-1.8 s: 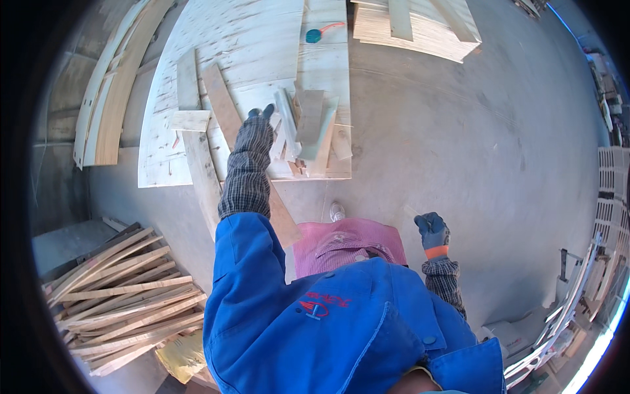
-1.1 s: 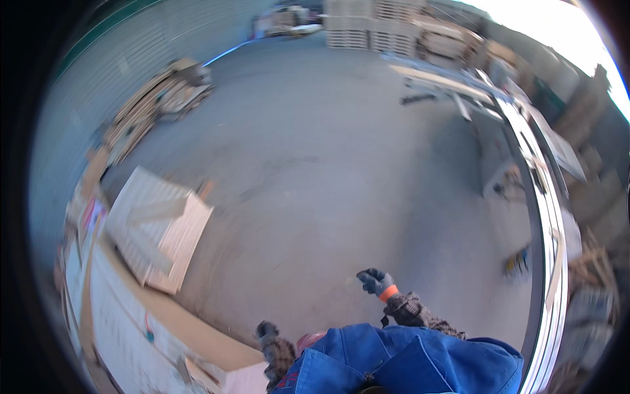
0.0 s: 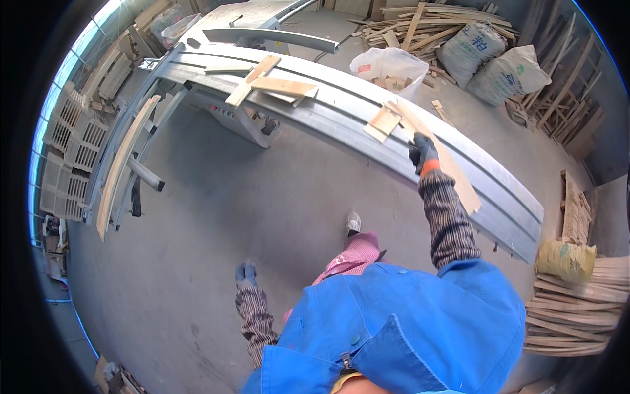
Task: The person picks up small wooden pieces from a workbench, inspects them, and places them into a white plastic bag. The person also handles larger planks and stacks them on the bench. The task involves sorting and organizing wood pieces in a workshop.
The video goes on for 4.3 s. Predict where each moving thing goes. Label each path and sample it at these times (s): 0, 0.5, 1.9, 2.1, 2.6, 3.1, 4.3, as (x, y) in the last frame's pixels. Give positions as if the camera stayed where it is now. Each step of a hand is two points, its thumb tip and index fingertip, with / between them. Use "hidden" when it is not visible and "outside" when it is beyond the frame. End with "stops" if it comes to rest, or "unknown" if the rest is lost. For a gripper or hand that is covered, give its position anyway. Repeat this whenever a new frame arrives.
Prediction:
short pale veneer pieces: (382, 123) (382, 123) (379, 115) (385, 117) (385, 109) (386, 102) (390, 103)
left hand: (247, 262)/(248, 264) (267, 217)/(267, 220) (374, 107)/(372, 110) (375, 105)/(374, 106) (377, 98)/(373, 100) (378, 94)/(374, 94) (382, 93)/(391, 98)
right hand: (416, 132)/(411, 137) (409, 76)/(406, 80) (389, 115)/(397, 110) (393, 112)/(395, 113) (394, 101)/(394, 102) (397, 93)/(398, 96) (400, 91)/(393, 93)

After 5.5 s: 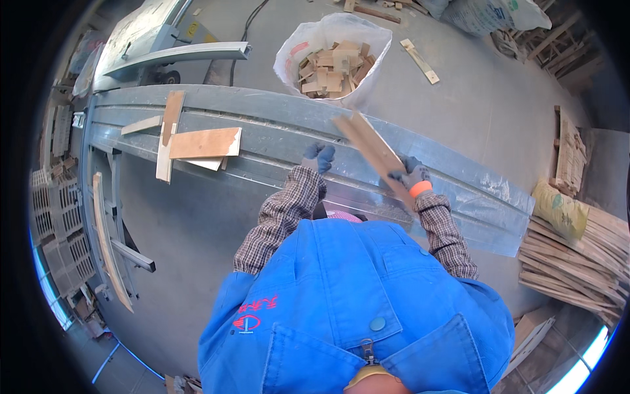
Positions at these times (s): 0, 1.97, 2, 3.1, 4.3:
long pale veneer plank with jagged end: (377, 156) (324, 182) (326, 181) (342, 166) (298, 200)
left hand: (334, 148)/(332, 153) (309, 166)/(315, 151) (314, 169)/(325, 159) (333, 173)/(335, 166) (277, 210)/(280, 210)
right hand: (391, 175)/(398, 160) (344, 160)/(340, 148) (344, 162)/(341, 150) (360, 177)/(354, 167) (297, 178)/(308, 171)

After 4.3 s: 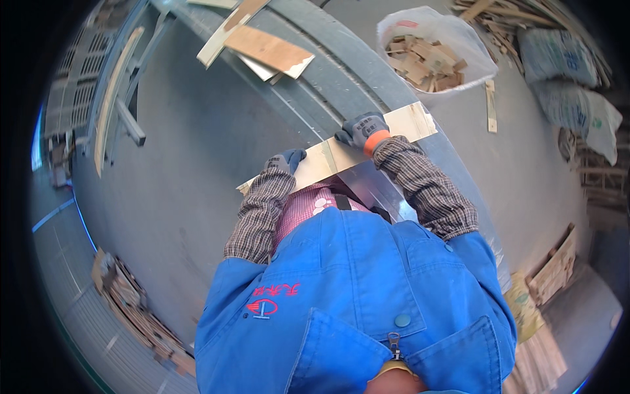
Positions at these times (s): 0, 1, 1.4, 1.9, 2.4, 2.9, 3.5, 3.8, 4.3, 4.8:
long pale veneer plank with jagged end: (333, 156) (350, 155) (357, 146) (315, 153) (255, 215) (245, 263) (261, 248) (311, 174) (390, 161) (390, 162)
left hand: (299, 153)/(301, 154) (326, 150)/(325, 153) (347, 141)/(347, 139) (278, 153)/(291, 141) (237, 226)/(242, 215) (234, 264)/(234, 255) (233, 250)/(231, 232) (263, 168)/(268, 151) (356, 123)/(360, 122) (367, 111)/(370, 106)
right hand: (339, 135)/(351, 134) (345, 134)/(354, 130) (343, 130)/(350, 127) (304, 122)/(316, 122) (241, 205)/(241, 196) (236, 272)/(233, 256) (226, 244)/(227, 222) (291, 146)/(291, 130) (394, 130)/(392, 119) (395, 128)/(390, 120)

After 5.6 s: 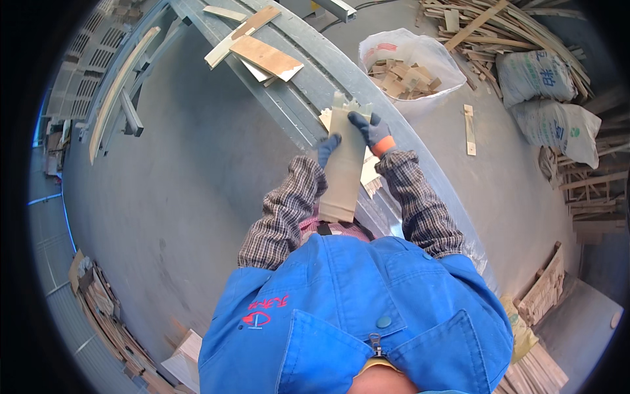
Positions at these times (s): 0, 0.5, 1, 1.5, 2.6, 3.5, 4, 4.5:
long pale veneer plank with jagged end: (345, 160) (347, 152) (333, 149) (233, 202) (212, 254) (377, 189) (359, 159) (359, 159)
brown-faced veneer board: (266, 57) (266, 57) (266, 57) (266, 57) (266, 57) (266, 57) (260, 55) (275, 44)
short pale veneer board: (257, 73) (257, 73) (257, 73) (257, 73) (257, 73) (257, 73) (257, 73) (250, 60)
left hand: (335, 134)/(345, 138) (343, 160)/(331, 155) (330, 149)/(334, 148) (247, 190)/(247, 184) (222, 239)/(225, 227) (276, 186)/(276, 193) (256, 147)/(257, 154) (262, 68)/(252, 77)
right hand: (351, 114)/(350, 112) (355, 149)/(369, 136) (345, 136)/(347, 137) (261, 192)/(265, 182) (254, 204)/(251, 199) (400, 184)/(412, 173) (273, 94)/(282, 67) (295, 64)/(299, 55)

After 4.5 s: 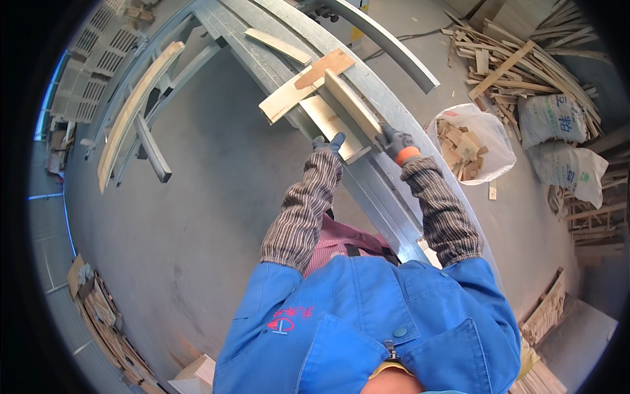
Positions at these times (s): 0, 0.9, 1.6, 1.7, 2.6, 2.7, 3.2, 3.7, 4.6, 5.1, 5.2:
long pale veneer plank with jagged end: (429, 252) (429, 252) (429, 252) (429, 252) (429, 252) (429, 252) (429, 252) (429, 252) (449, 267) (455, 257) (460, 249)
brown-faced veneer board: (354, 106) (380, 121) (415, 146) (422, 147) (480, 153) (471, 143) hidden hidden hidden hidden hidden
short pale veneer board: (333, 127) (359, 109) (411, 105) (411, 105) (411, 105) (411, 105) (367, 92) (336, 66) (346, 97) stops
brown and cream veneer strip: (305, 85) (305, 85) (305, 85) (305, 85) (305, 85) (305, 85) (317, 79) (321, 88) (338, 141) stops
left hand: (341, 135)/(322, 138) (334, 95)/(324, 92) (392, 116)/(401, 125) (410, 130)/(419, 136) (392, 146)/(391, 156) (345, 133)/(339, 134) (292, 113)/(285, 97) (311, 109)/(312, 113) (319, 132)/(318, 124) (324, 153)/(324, 150) (352, 166)/(353, 163)
right hand: (378, 138)/(380, 125) (391, 154)/(398, 149) (444, 161)/(431, 153) (444, 159)/(430, 151) (488, 160)/(482, 162) (480, 157)/(484, 161) (369, 147)/(394, 123) (332, 96)/(357, 100) (428, 263)/(451, 245) (458, 247)/(463, 240) (468, 236)/(469, 230)

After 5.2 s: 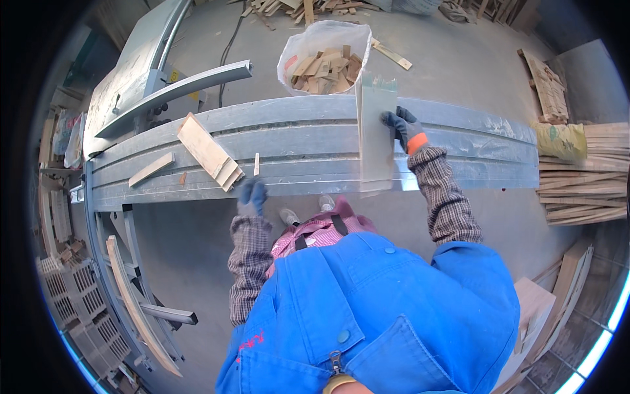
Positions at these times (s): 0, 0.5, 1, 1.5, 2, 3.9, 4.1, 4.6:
long pale veneer plank with jagged end: (378, 134) (315, 144) (306, 129) (323, 129) (256, 173) hidden hidden hidden
left hand: (259, 181)/(260, 178) (325, 170)/(337, 169) (329, 175)/(316, 161) (336, 178)/(329, 170) (312, 217)/(303, 179) (214, 323)/(214, 335) (220, 320)/(222, 331) (179, 344)/(179, 349)
right hand: (386, 115)/(385, 109) (334, 117)/(326, 117) (312, 132)/(314, 115) (320, 138)/(329, 122) (315, 141)/(311, 136) (136, 291)/(124, 291) (133, 296)/(123, 294) (130, 282)/(123, 284)

